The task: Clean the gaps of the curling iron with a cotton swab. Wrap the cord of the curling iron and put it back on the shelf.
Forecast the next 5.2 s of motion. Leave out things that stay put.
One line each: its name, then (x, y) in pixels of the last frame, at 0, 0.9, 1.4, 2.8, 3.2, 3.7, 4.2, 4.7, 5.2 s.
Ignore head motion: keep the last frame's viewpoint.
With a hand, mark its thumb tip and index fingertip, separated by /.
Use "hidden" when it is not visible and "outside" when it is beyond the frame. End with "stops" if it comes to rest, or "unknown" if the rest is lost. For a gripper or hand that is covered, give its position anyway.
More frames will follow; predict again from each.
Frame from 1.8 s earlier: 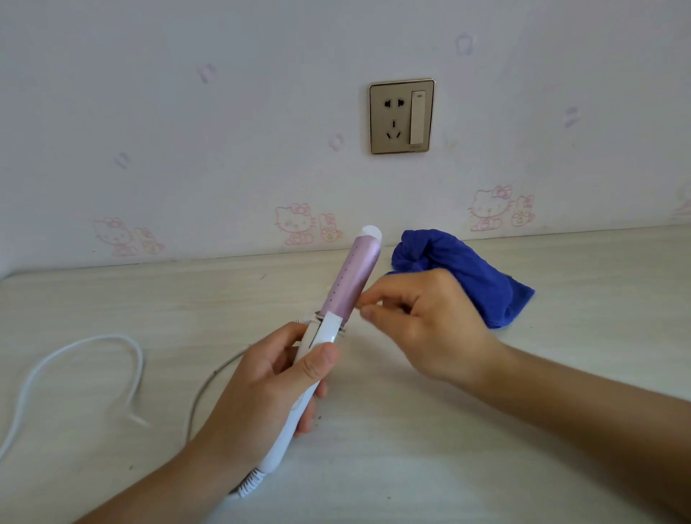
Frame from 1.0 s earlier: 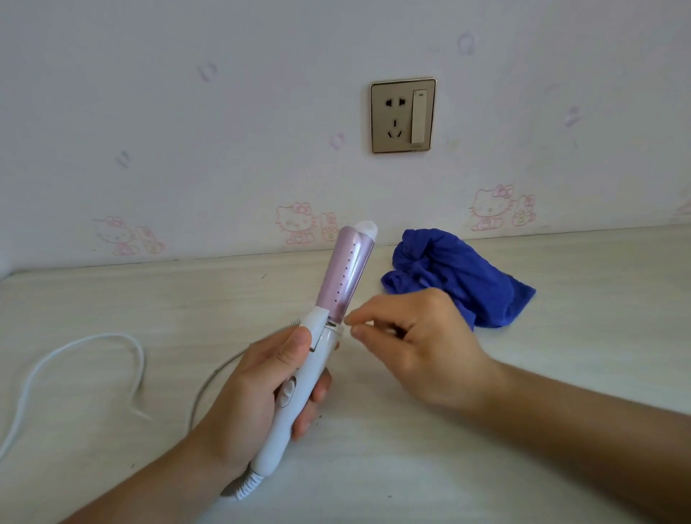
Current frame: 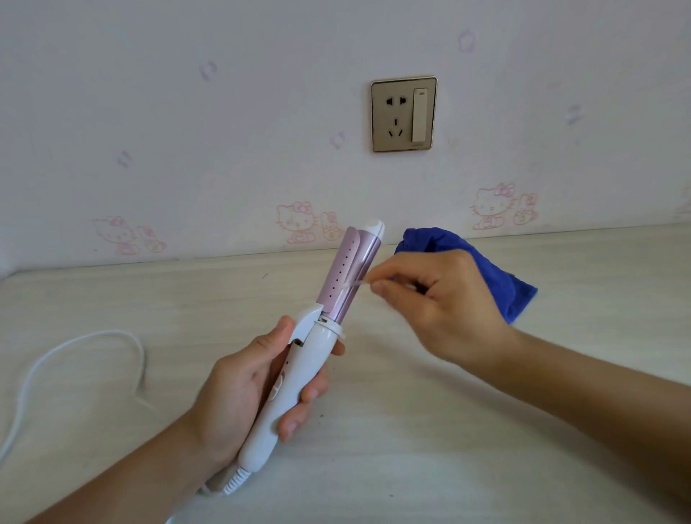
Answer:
white and pink curling iron with cord: (313, 344) (318, 345) (353, 337) (220, 431) (186, 469) (298, 315) (219, 381) (213, 446) (221, 313)
white cotton swab: (369, 281) (391, 297) hidden hidden (570, 429) stops
left hand: (288, 321)/(343, 358) (298, 324)/(348, 356) (339, 328)/(354, 360) outside/(228, 412) outside/(150, 427) (271, 379)/(279, 320) (190, 412)/(204, 362) outside/(166, 442) (169, 387)/(204, 309)
right hand: (378, 279)/(369, 285) (401, 302)/(394, 307) (548, 389)/(515, 366) outside (549, 235)/(569, 267) (249, 477)/outside (323, 403)/(396, 466) (389, 268)/(423, 306) outside

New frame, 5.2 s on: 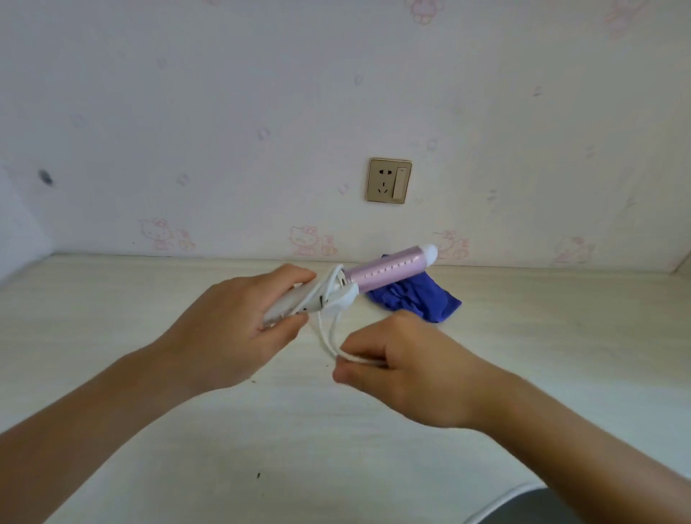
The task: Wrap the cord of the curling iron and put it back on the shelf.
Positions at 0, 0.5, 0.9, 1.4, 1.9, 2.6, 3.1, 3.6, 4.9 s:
white and pink curling iron with cord: (329, 291) (306, 304) (310, 351) (306, 353) (314, 349) (353, 419) (413, 343) (520, 399) (527, 400)
left hand: (307, 317)/(319, 289) (272, 336)/(290, 296) (272, 371)/(295, 335) (276, 373)/(297, 344) (285, 374)/(301, 354) (323, 426)/(342, 413) (408, 382)/(409, 358) (398, 447)/(380, 387) (399, 459)/(362, 404)
right hand: (339, 368)/(378, 384) (355, 333)/(365, 354) (362, 274)/(369, 290) (349, 279)/(381, 302) (364, 353)/(408, 360) (386, 372)/(393, 375) (380, 351)/(385, 346) (501, 410)/(511, 403) (513, 417)/(522, 404)

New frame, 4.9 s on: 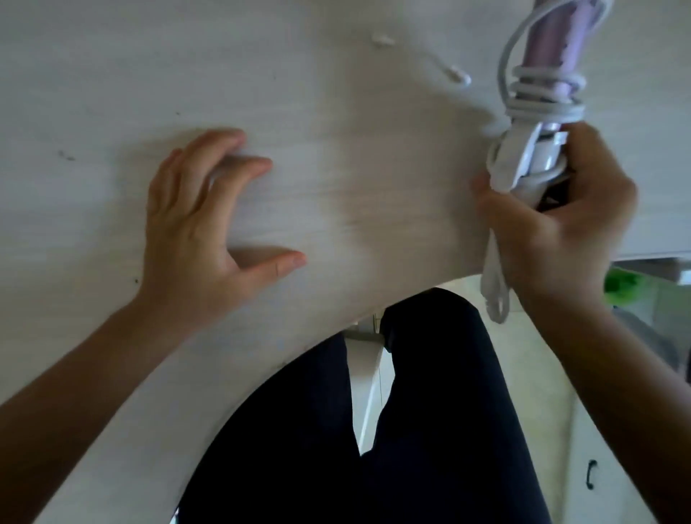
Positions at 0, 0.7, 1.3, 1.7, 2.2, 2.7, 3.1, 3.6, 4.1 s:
white and pink curling iron with cord: (529, 162) hidden hidden hidden hidden outside outside outside outside

